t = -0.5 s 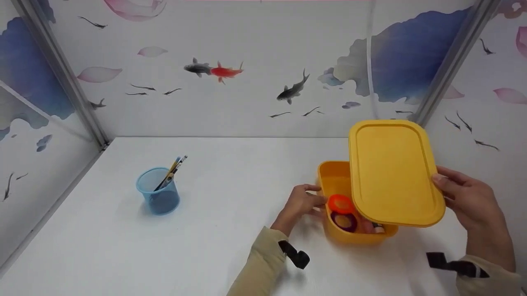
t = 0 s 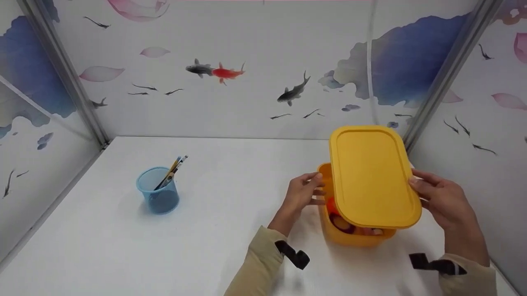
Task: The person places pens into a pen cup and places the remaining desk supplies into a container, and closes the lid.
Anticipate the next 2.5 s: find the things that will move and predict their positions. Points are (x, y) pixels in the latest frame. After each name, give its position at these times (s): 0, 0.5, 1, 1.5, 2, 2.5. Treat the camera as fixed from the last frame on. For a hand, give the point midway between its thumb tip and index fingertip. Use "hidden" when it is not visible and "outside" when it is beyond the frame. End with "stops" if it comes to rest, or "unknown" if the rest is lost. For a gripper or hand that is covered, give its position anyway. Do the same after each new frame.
yellow plastic lid: (374, 177) (364, 182) (360, 191) (356, 198) stops
left hand: (326, 175) (333, 178) (330, 185) (328, 189) (328, 193) (327, 194)
right hand: (409, 176) (398, 179) (390, 188) (384, 194) (384, 198) (384, 199)

